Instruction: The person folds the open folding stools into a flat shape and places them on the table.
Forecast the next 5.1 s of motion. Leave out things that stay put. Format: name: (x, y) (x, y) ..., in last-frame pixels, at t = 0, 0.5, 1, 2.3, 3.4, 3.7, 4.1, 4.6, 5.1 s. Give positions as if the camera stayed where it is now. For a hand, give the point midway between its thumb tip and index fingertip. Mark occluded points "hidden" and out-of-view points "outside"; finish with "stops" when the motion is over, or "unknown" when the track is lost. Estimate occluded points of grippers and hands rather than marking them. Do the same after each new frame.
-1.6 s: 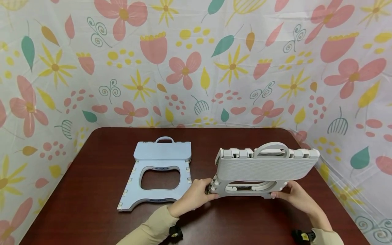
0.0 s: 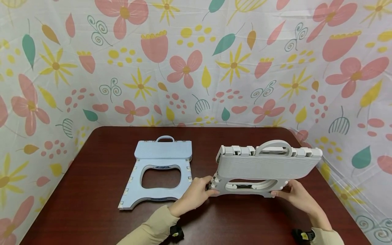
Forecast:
gray folding stool: (260, 174) (259, 173) (256, 171) (251, 167) (249, 164) (248, 164) (245, 160) stops

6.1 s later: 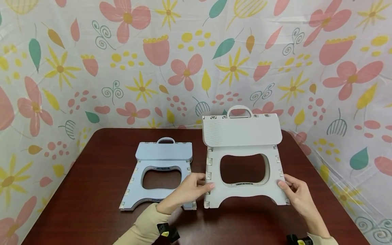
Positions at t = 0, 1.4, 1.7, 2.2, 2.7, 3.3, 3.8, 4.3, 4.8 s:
gray folding stool: (243, 154) (242, 155) (241, 155) (241, 155) (239, 156) (238, 157) (237, 157) stops
right hand: (283, 180) (283, 180) (282, 180) (282, 181) (279, 181) (278, 181) (276, 180) stops

